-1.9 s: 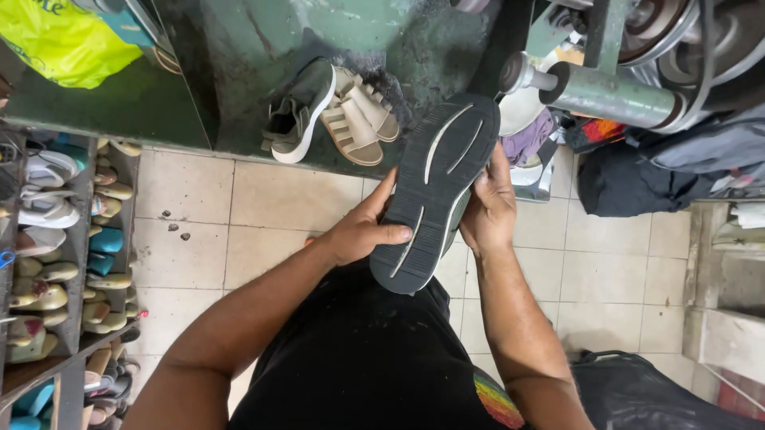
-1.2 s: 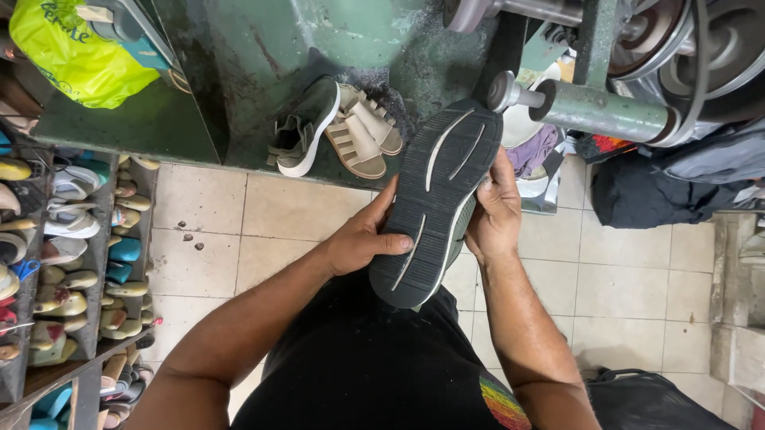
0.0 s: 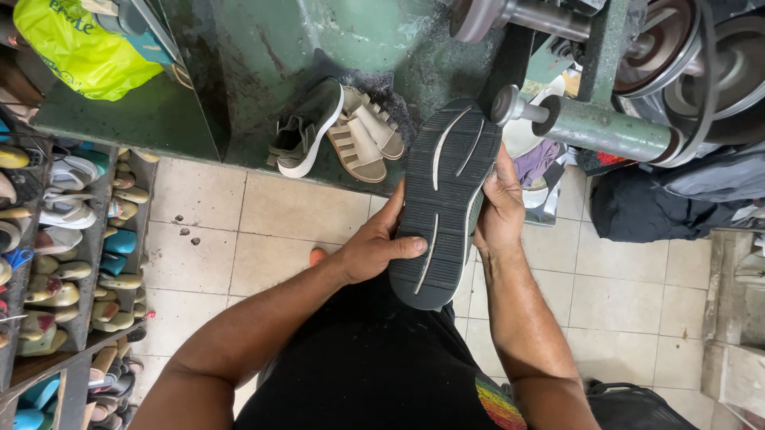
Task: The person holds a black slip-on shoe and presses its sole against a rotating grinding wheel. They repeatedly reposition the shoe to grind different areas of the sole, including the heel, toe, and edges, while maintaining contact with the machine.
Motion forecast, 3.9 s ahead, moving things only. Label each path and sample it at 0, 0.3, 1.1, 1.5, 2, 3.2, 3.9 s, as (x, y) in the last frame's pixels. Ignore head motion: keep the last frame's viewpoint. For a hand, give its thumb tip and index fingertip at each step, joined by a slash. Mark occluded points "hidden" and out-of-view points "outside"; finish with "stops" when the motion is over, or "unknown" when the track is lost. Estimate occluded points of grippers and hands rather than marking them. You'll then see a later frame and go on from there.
black-soled slip-on shoe: (445, 203) (447, 199) (457, 171) (463, 164) (467, 155) (470, 131) (470, 122)
left hand: (428, 243)/(414, 167) (436, 233)/(417, 159) (459, 203)/(423, 139) (465, 200)/(426, 139) (476, 188)/(430, 130) (471, 151)/(452, 104) (468, 133)/(459, 103)
right hand: (491, 173)/(496, 136) (492, 163)/(494, 127) (495, 129)/(488, 108) (500, 125)/(494, 105) (496, 123)/(491, 103) (492, 114)/(489, 94) (486, 117)/(484, 97)

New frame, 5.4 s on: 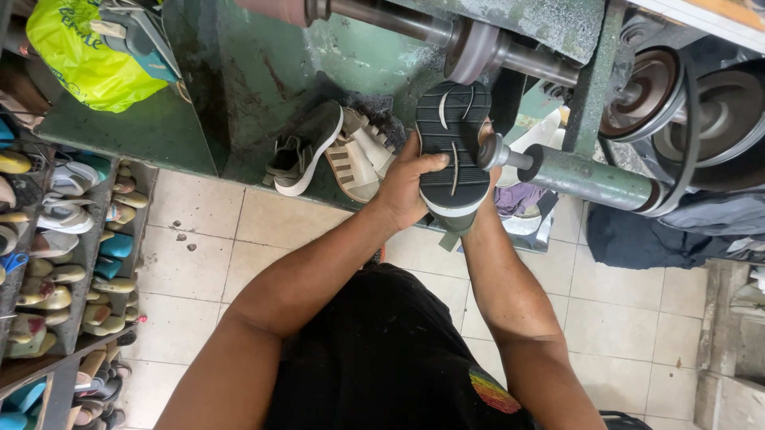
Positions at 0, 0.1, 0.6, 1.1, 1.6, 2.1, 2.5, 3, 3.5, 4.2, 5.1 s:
black-soled slip-on shoe: (454, 148) (454, 155) (424, 234) (426, 243) (432, 237) (445, 219) (452, 198) (454, 172) (448, 151) (438, 163) (446, 149)
left hand: (452, 159)/(441, 132) (454, 168)/(444, 139) (412, 281)/(398, 204) (399, 292)/(396, 211) (406, 279)/(399, 200) (434, 262)/(411, 190) (452, 238)/(418, 169) (450, 206)/(433, 149) (439, 166)/(439, 130) (432, 203)/(440, 159) (441, 179)/(452, 141)
right hand: (476, 142)/(477, 122) (475, 151)/(477, 131) (465, 217)/(470, 193) (475, 223)/(481, 194) (481, 213)/(487, 184) (481, 193)/(481, 169) (482, 173)/(480, 155) (483, 171)/(478, 161) (486, 138)/(480, 137) (418, 224)/(476, 198) (425, 206)/(485, 178)

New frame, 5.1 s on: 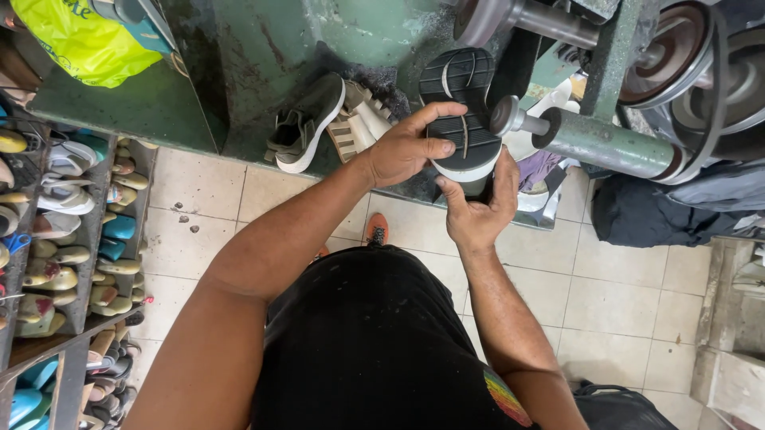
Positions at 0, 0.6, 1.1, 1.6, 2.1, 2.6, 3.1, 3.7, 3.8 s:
black-soled slip-on shoe: (460, 116) (454, 113) (447, 119) (437, 125) (429, 133) (424, 145) (420, 154) (419, 166) (419, 167)
left hand: (454, 148)/(465, 108) (455, 144)/(459, 109) (452, 143)/(455, 114) (441, 147)/(444, 121) (434, 154)/(438, 125) (436, 174)/(435, 134) (442, 196)/(432, 140) (450, 221)/(432, 149) (451, 224)/(432, 150)
right hand: (438, 177)/(501, 145) (441, 173)/(499, 137) (448, 177)/(499, 135) (458, 177)/(493, 132) (466, 177)/(490, 126) (475, 176)/(487, 128) (483, 170)/(483, 131) (490, 167)/(480, 129) (491, 168)/(480, 129)

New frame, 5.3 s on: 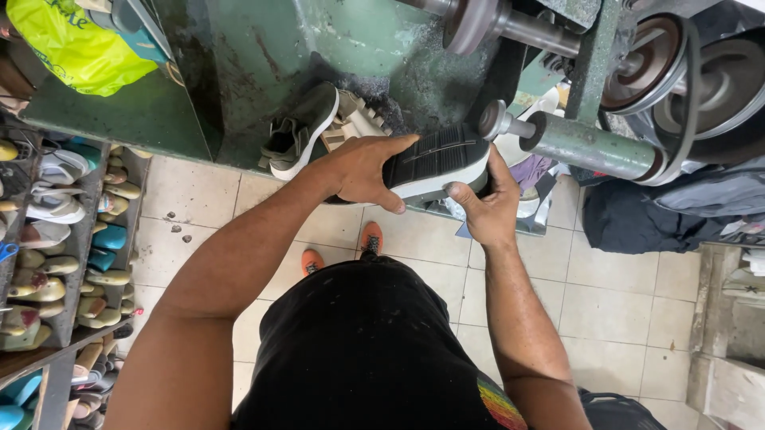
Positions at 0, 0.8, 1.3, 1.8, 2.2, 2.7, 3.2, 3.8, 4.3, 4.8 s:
black-soled slip-on shoe: (404, 167) (407, 181) (410, 193) (418, 204) (425, 212) (432, 219) (443, 223) (457, 216) (464, 203) (460, 191)
left hand: (407, 213)/(415, 134) (422, 218)/(408, 141) (430, 225)/(406, 151) (449, 238)/(409, 164) (450, 241)/(409, 170) (440, 235)/(410, 171) (434, 238)/(422, 172) (451, 226)/(427, 154) (461, 210)/(425, 141) (459, 199)/(428, 131)
right hand: (450, 182)/(480, 134) (467, 176)/(478, 133) (476, 173)/(471, 137) (480, 169)/(467, 137) (484, 167)/(465, 141) (489, 163)/(472, 155) (494, 161)/(481, 151) (496, 177)/(483, 165) (504, 198)/(490, 182) (505, 196)/(493, 176)

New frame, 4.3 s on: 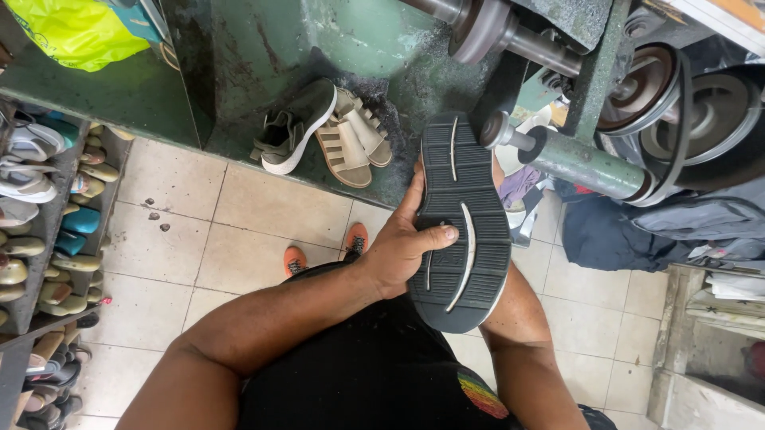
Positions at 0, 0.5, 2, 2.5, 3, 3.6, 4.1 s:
black-soled slip-on shoe: (460, 217) (457, 205) (442, 161) (404, 205) (407, 223) (432, 231) (458, 220)
left hand: (461, 227)/(429, 155) (461, 216)/(433, 145) (438, 162)/(444, 122) (378, 225)/(399, 162) (382, 242)/(403, 180) (420, 252)/(420, 184) (461, 229)/(432, 167)
right hand: (497, 214)/(485, 197) (498, 212)/(487, 192) (482, 140)/(474, 108) (462, 190)/(460, 151) (476, 197)/(475, 160) (491, 175)/(477, 155) (488, 156)/(476, 136)

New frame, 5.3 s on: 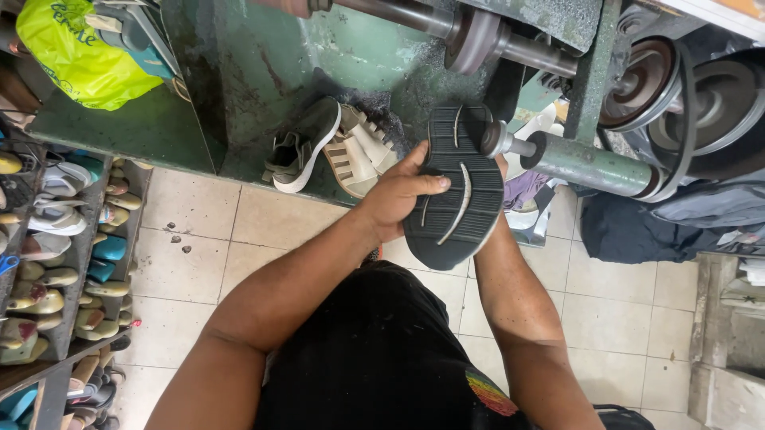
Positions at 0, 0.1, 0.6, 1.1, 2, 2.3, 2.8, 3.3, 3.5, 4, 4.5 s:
black-soled slip-on shoe: (457, 183) (454, 177) (439, 168) (451, 166) (457, 159) (455, 157) (453, 158) (450, 154) (450, 154) (446, 151) (444, 144)
left hand: (450, 185)/(446, 138) (445, 178)/(443, 135) (406, 211)/(402, 160) (430, 212)/(430, 184) (437, 202)/(439, 180) (438, 203)/(440, 179) (446, 196)/(444, 175) (453, 185)/(446, 169) (456, 181)/(446, 169) (457, 175)/(444, 164) (458, 169)/(446, 158)
right hand: (484, 133)/(486, 123) (484, 130)/(486, 120) (462, 194)/(472, 173) (497, 183)/(493, 166) (498, 172)/(494, 157) (497, 172)/(494, 158) (494, 164)/(496, 150) (491, 156)/(493, 145) (486, 151)/(490, 143) (488, 156)/(485, 152) (487, 146)/(481, 143)

